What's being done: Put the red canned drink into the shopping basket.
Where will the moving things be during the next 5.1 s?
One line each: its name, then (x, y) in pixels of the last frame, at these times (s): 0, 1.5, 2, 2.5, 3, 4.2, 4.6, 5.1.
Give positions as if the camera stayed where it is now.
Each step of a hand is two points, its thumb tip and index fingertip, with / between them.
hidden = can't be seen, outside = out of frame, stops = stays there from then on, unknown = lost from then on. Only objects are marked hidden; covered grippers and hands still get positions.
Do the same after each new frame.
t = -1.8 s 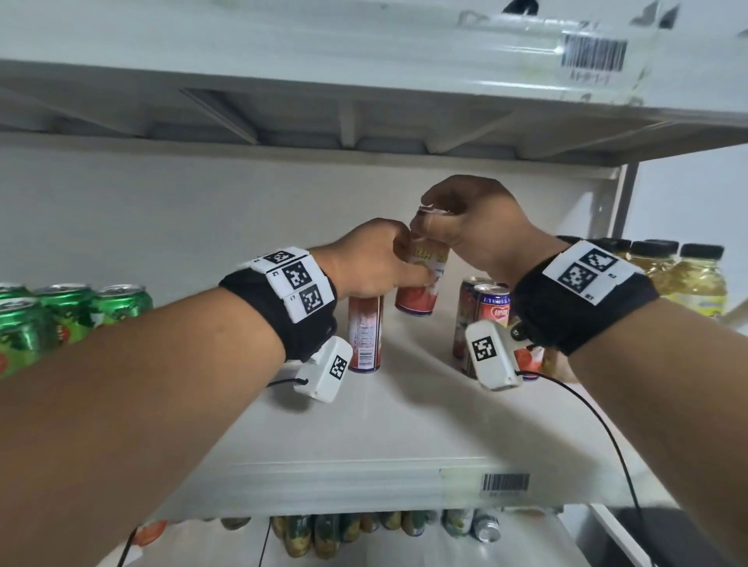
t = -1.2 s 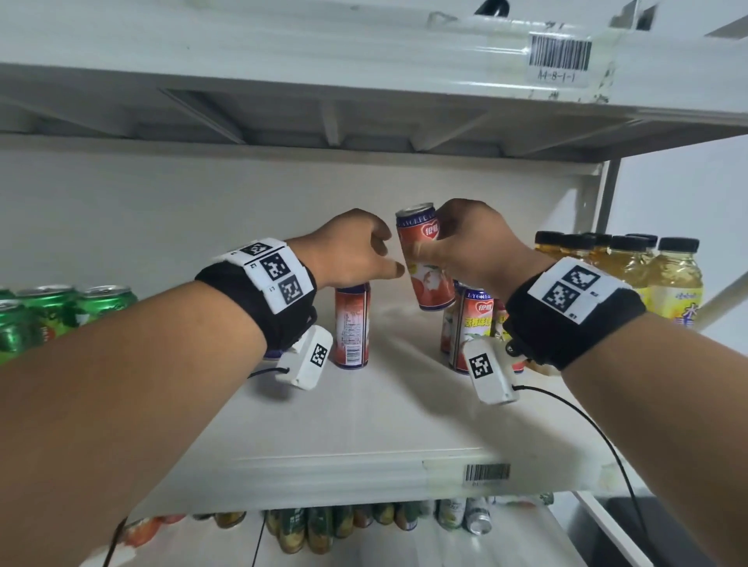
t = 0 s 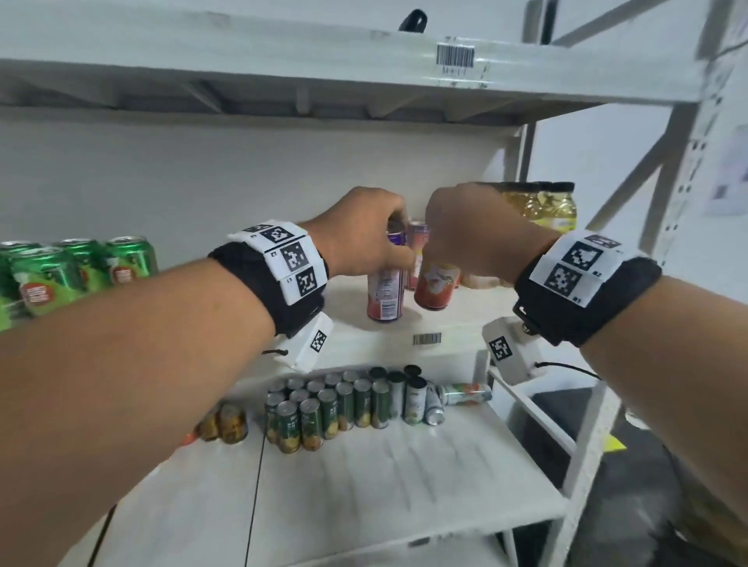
slim red drink can: (387, 278) outside outside hidden hidden hidden hidden hidden
slim red drink can: (438, 271) outside outside outside hidden hidden hidden hidden
slim red drink can: (412, 250) (412, 250) (412, 250) (412, 250) (412, 250) (412, 250) (404, 256) (354, 228)
left hand: (410, 257)/(400, 235) outside outside (524, 501)/(512, 479) (410, 337)/(405, 311) (386, 241)/(375, 225) (381, 251)/(372, 239) (366, 235)/(364, 229)
right hand: (420, 250)/(430, 227) outside outside (533, 515)/(534, 493) (426, 350)/(434, 327) (393, 206)/(395, 204) (392, 243)/(387, 229) (349, 196)/(358, 193)

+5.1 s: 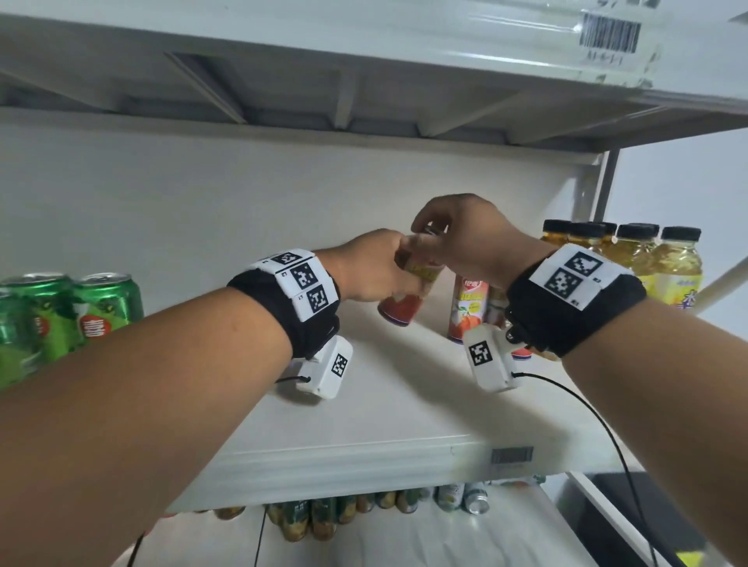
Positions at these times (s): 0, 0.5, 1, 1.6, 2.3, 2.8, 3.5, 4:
slim red drink can: (411, 283) (387, 239) (408, 287) (416, 306) (422, 306) (422, 306) (410, 310) (433, 321)
slim red drink can: (469, 304) (469, 304) (469, 304) (474, 306) (487, 243) (492, 250) (459, 303) (501, 316)
left hand: (422, 289)/(419, 280) (404, 259)/(388, 257) (421, 282)/(401, 267) (426, 287)/(407, 275) (491, 253)/(472, 250) (505, 268)/(479, 258) (423, 283)/(410, 269) (459, 277)/(441, 273)
right hand: (405, 237)/(415, 233) (396, 215)/(393, 217) (398, 241)/(411, 241) (455, 275)/(450, 265) (476, 204)/(503, 191) (479, 223)/(489, 222) (434, 274)/(435, 262) (469, 277)/(480, 266)

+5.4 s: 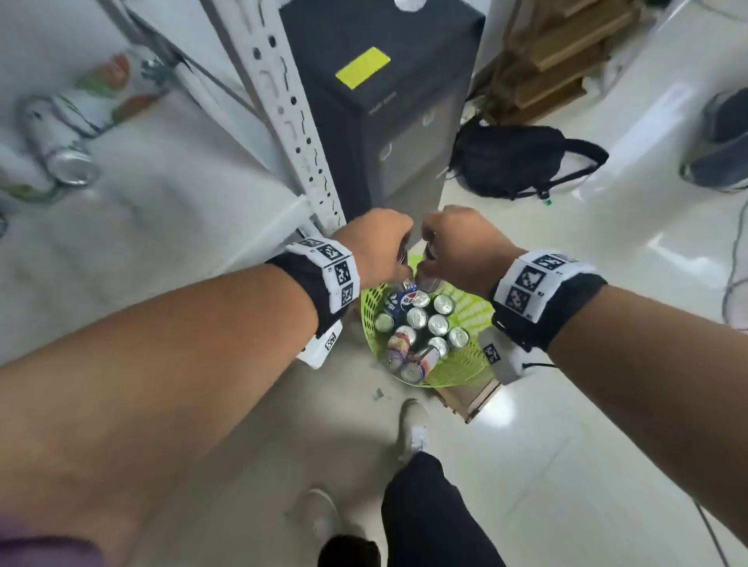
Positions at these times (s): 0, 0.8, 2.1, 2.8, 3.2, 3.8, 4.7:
slim red drink can: (401, 263) (379, 332) hidden hidden hidden hidden hidden
slim red drink can: (429, 269) (409, 337) hidden hidden hidden hidden hidden
left hand: (407, 275)/(396, 252) (376, 348)/(368, 336) unknown
right hand: (421, 270)/(429, 246) (398, 338)/(410, 330) unknown

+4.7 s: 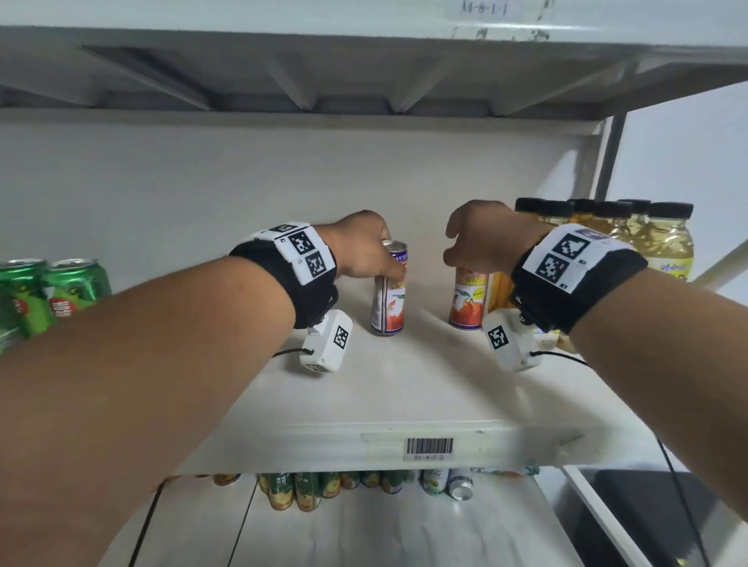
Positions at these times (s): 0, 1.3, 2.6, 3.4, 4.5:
slim red drink can: (389, 289) (377, 309) (391, 293) (417, 350) outside
slim red drink can: (470, 289) (411, 260) (448, 281) (503, 350) outside
left hand: (401, 277)/(385, 264) (406, 280)/(389, 267) (411, 260)/(393, 238) (454, 308)/(442, 284) outside
right hand: (452, 250)/(459, 240) (381, 240)/(422, 241) (423, 262)/(419, 232) (482, 322)/(497, 285) outside

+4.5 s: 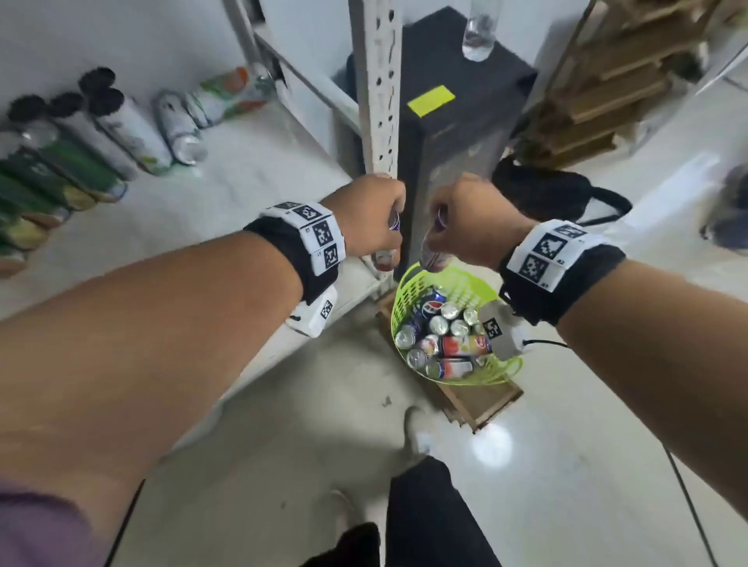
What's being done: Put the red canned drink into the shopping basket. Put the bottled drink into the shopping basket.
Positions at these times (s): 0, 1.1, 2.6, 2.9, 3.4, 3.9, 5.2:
slim red drink can: (437, 243) (417, 327) hidden hidden hidden hidden hidden
left hand: (393, 240)/(389, 220) (391, 337)/(380, 325) unknown
right hand: (433, 242)/(439, 233) (412, 337)/(419, 324) unknown

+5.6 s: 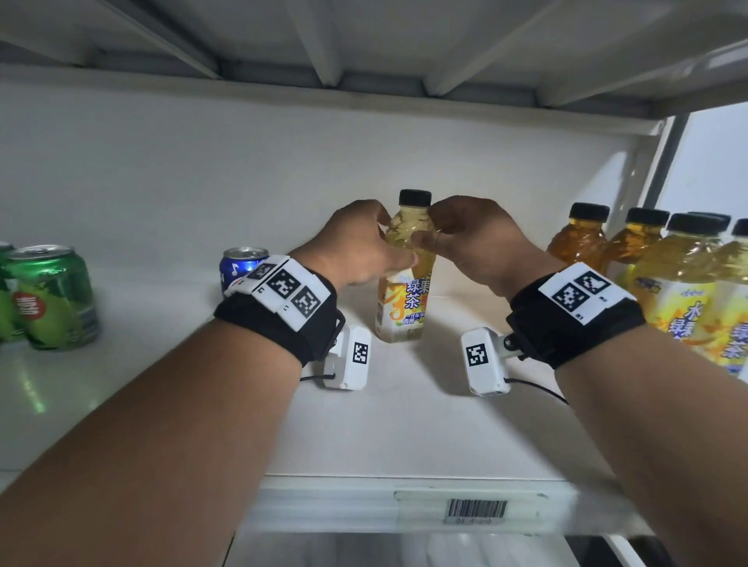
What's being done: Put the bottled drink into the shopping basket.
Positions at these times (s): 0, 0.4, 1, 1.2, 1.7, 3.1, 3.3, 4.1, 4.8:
yellow-labelled fruit tea bottle: (406, 268) (446, 265) (446, 265) (446, 265) (446, 265) (446, 265) (446, 265) (462, 317) outside
orange drink bottle with black cap: (579, 260) (579, 260) (602, 284) (587, 294) (551, 307) (513, 287) (508, 284) (588, 360) outside
left hand: (416, 255)/(389, 233) (516, 212)/(505, 192) (573, 271)/(546, 242) (577, 281)/(535, 271) (536, 297)/(501, 272) (470, 230)/(460, 220) (452, 194)/(446, 182) (499, 271)/(491, 246) outside
right hand: (415, 232)/(425, 219) (550, 196)/(545, 190) (570, 210)/(570, 206) (559, 203)/(558, 204) (510, 248)/(520, 251) (478, 209)/(492, 212) (478, 207)/(480, 202) (517, 247)/(538, 247) outside

